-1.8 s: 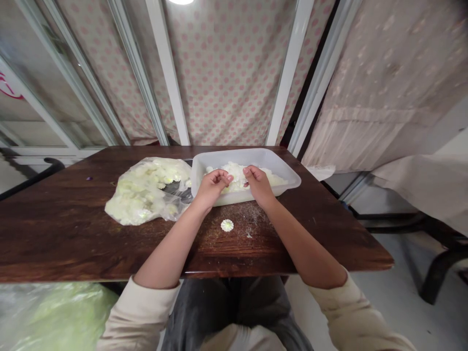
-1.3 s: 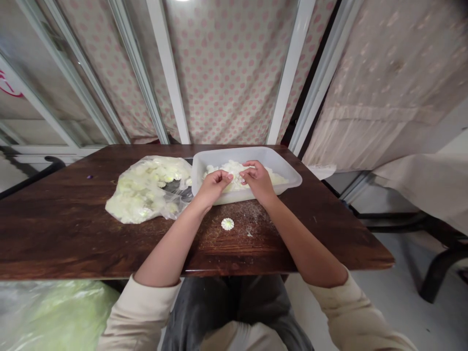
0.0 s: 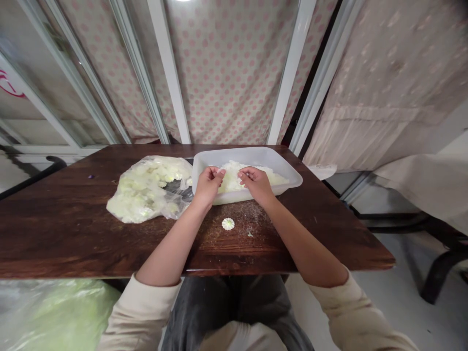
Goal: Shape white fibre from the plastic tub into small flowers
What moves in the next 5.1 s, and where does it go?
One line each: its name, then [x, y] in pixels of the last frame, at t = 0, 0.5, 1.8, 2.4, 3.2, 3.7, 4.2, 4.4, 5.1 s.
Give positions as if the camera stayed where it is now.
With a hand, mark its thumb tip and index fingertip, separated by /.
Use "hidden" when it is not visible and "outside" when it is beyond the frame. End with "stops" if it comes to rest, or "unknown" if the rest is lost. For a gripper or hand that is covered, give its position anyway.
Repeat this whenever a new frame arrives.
small white flower-shaped piece with green centre: [227, 223] [227, 223] [232, 215] [236, 214] [238, 189] [234, 182] [237, 183] [240, 185] [238, 180]
left hand: [224, 170]/[220, 174] [231, 177]/[226, 172] [237, 229]/[228, 227] [234, 216]/[233, 220] [236, 189]/[234, 192] [233, 178]/[229, 189] [235, 179]/[231, 190] [243, 189]/[240, 195] [235, 175]/[234, 192]
right hand: [238, 173]/[238, 175] [236, 178]/[231, 175] [240, 176]/[236, 164] [240, 176]/[236, 168] [238, 176]/[238, 188] [236, 177]/[237, 188] [237, 176]/[241, 187] [238, 172]/[243, 183] [240, 172]/[244, 181]

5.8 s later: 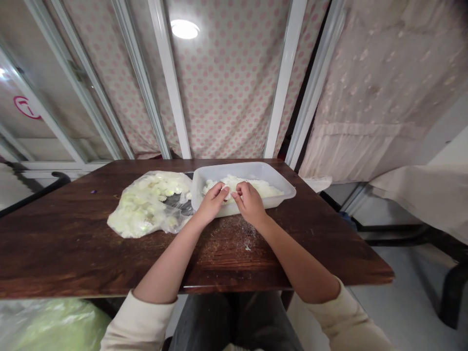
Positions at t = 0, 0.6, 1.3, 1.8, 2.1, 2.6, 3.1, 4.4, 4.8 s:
right hand: [233, 193]/[236, 195] [236, 192]/[237, 198] [236, 189]/[238, 194] [233, 190]/[235, 196] [241, 185]/[242, 192] [233, 191]/[234, 199] [238, 185]/[240, 193] [234, 190]/[237, 191] [239, 185]/[237, 189]

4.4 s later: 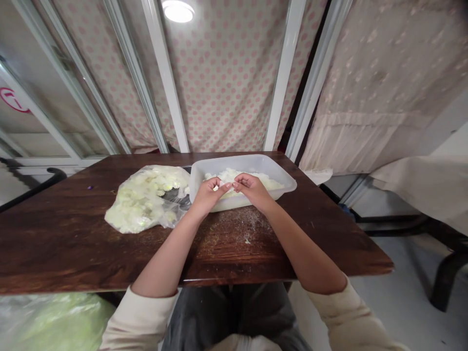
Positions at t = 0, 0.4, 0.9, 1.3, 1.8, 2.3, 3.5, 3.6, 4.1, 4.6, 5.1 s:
small white flower-shaped piece with green centre: [218, 187] [218, 189] [218, 188] [218, 188] [218, 189] [217, 185] [229, 186] [231, 188] [229, 192] [231, 187] [232, 188]
left hand: [232, 184]/[222, 191] [233, 185]/[229, 191] [233, 185]/[221, 192] [234, 186]/[228, 191] [235, 186]/[227, 193] [219, 186]/[218, 181] [235, 187]/[232, 183] [235, 186]/[233, 188] [229, 183]/[228, 193] [233, 186]/[227, 191] [235, 191]/[231, 193]
right hand: [233, 184]/[236, 185] [237, 178]/[236, 183] [236, 180]/[239, 185] [235, 181]/[231, 182] [233, 182]/[233, 187] [242, 178]/[243, 177] [233, 184]/[235, 186] [234, 183]/[236, 187] [229, 188]/[233, 194] [233, 183]/[239, 190] [240, 177]/[240, 182]

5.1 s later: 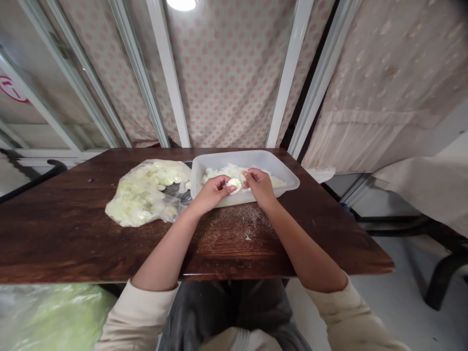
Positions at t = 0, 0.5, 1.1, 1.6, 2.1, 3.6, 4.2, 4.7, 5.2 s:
left hand: [237, 187]/[232, 189] [236, 186]/[225, 188] [237, 181]/[235, 188] [231, 179]/[227, 182] [227, 177]/[230, 180] [234, 182]/[229, 189] [225, 175]/[225, 187] [231, 182]/[219, 189] [222, 180]/[219, 190]
right hand: [242, 173]/[242, 178] [234, 179]/[237, 186] [237, 175]/[243, 186] [233, 181]/[243, 188] [237, 176]/[244, 186] [234, 180]/[240, 189] [238, 175]/[243, 185] stops

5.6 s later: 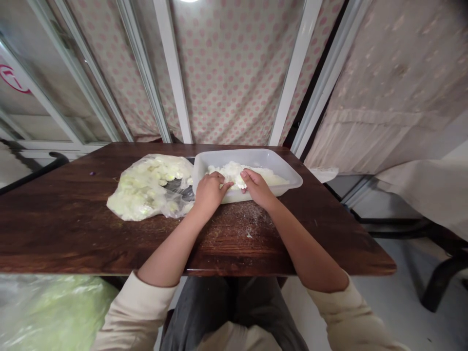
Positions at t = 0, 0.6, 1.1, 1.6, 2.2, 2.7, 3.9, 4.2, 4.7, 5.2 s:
small white flower-shaped piece with green centre: [241, 181] [240, 181] [246, 179] [240, 182] [240, 180] [241, 182] [233, 179] [235, 181] [231, 183] [219, 173]
left hand: [231, 183]/[226, 189] [235, 184]/[229, 191] [230, 182]/[223, 173] [236, 180]/[235, 179] [228, 174]/[229, 179] [239, 179]/[236, 183] [234, 178]/[225, 175] [236, 176]/[230, 187] [233, 174]/[232, 187] [222, 171]/[215, 177]
right hand: [240, 172]/[243, 183] [240, 173]/[244, 182] [244, 170]/[251, 181] [238, 174]/[242, 182] [240, 172]/[244, 181] [239, 173]/[246, 183] [235, 177]/[234, 183] [239, 173]/[240, 183] [234, 178]/[234, 186] [238, 174]/[240, 180]

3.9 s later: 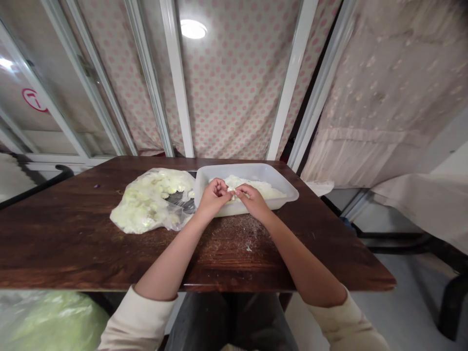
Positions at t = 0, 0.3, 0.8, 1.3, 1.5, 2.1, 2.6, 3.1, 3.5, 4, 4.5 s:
small white flower-shaped piece with green centre: [233, 193] [235, 194] [231, 197] [221, 187] [227, 189] [231, 191] [233, 196] stops
left hand: [235, 192]/[226, 189] [237, 190]/[231, 200] [234, 188]/[233, 200] [223, 185]/[217, 190] [225, 185]/[228, 189] [233, 192]/[229, 195] [232, 189]/[230, 198] [234, 188]/[230, 200] [234, 190]/[230, 201] [233, 187]/[225, 200] [236, 189]/[227, 202]
right hand: [235, 191]/[235, 196] [239, 187]/[240, 196] [235, 192]/[235, 199] [238, 188]/[240, 193] [237, 189]/[240, 193] [238, 189]/[237, 194] [237, 190]/[237, 198] [234, 192]/[236, 199] [245, 185]/[247, 193] [246, 184]/[249, 195] [256, 179]/[263, 187]

